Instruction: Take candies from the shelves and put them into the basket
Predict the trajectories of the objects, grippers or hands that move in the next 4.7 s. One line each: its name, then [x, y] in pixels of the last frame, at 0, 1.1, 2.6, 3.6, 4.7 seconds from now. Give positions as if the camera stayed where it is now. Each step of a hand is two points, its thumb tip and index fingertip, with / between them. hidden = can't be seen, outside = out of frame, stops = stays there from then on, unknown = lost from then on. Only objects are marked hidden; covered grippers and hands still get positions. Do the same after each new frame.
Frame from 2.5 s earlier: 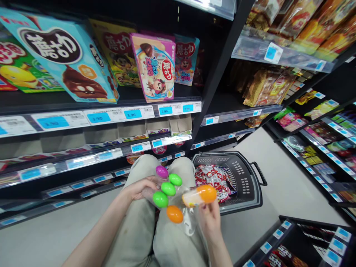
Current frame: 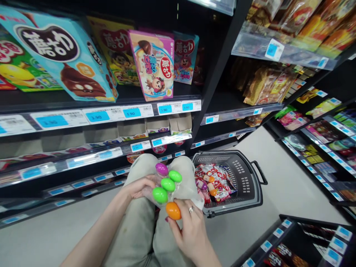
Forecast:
orange-capped candy bottle: [174, 211] [187, 212] [217, 190] [211, 195] [211, 195]
green-capped candy bottle: [160, 195] [160, 195] [160, 195] [160, 195] [220, 204]
clear plastic candy tray: [177, 193] [176, 196] [179, 204] [178, 196] [176, 204]
right hand: [170, 219]/[171, 202] [182, 219]/[186, 203] [216, 192]/[219, 190] [155, 210]/[166, 199] [243, 202]/[222, 197]

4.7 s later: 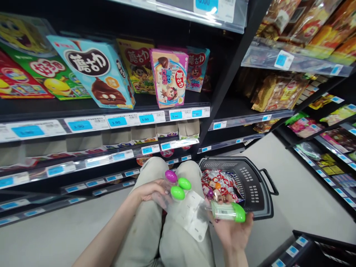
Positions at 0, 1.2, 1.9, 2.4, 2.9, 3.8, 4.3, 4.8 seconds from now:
green-capped candy bottle: [229, 212] [221, 213] [240, 216] [224, 198] [223, 200] [220, 208] stops
green-capped candy bottle: [177, 193] [177, 193] [177, 193] [177, 193] [177, 193] [165, 216] [211, 222] [211, 221]
clear plastic candy tray: [184, 209] [184, 209] [185, 209] [185, 208] [185, 208] [193, 209] [182, 203] [182, 205]
right hand: [253, 211]/[231, 204] [227, 216]/[221, 210] [245, 218]/[240, 216] [222, 201]/[225, 202] [216, 200]/[216, 201] [174, 213]/[169, 204] [234, 259]/[216, 217] [211, 233]/[213, 209]

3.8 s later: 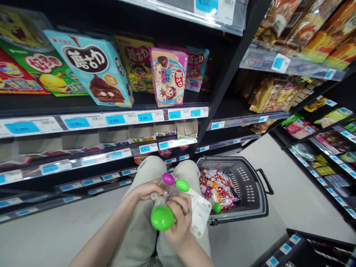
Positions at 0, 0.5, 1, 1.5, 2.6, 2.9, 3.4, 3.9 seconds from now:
green-capped candy bottle: [162, 214] [209, 220] [208, 219] [211, 215] [216, 204] hidden hidden hidden
green-capped candy bottle: [182, 185] [182, 185] [182, 185] [182, 185] [182, 185] [182, 185] [182, 182] [189, 191]
clear plastic candy tray: [190, 208] [180, 201] [179, 204] [180, 205] [182, 205] [182, 204] [178, 207] [176, 207]
right hand: [172, 212]/[167, 203] [230, 255]/[213, 215] [208, 231]/[210, 208] [210, 228]/[215, 207] [218, 194]/[219, 195] [211, 202]/[212, 203] [186, 189]/[187, 176] [190, 192]/[192, 181]

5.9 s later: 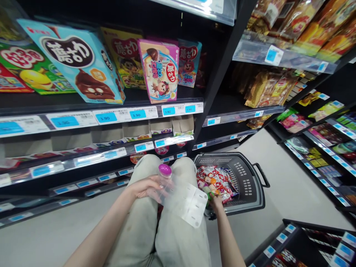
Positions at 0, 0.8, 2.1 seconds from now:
purple-capped candy bottle: [165, 171] [159, 168] [216, 200]
clear plastic candy tray: [179, 198] [189, 204] [178, 196]

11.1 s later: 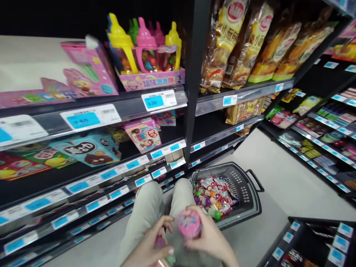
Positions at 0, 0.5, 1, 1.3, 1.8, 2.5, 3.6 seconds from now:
pink-lidded jar of candy sticks: [190, 224] [197, 200] [202, 185] stops
pink-lidded jar of candy sticks: [162, 252] [157, 244] [165, 242] [182, 222] [185, 220] [184, 221] [179, 223]
left hand: [175, 250]/[176, 223] [165, 221]/[167, 227] [168, 216]/[168, 222] [184, 206]/[186, 202] [180, 241]/[180, 201] [178, 241]/[179, 199] [167, 203]/[178, 202]

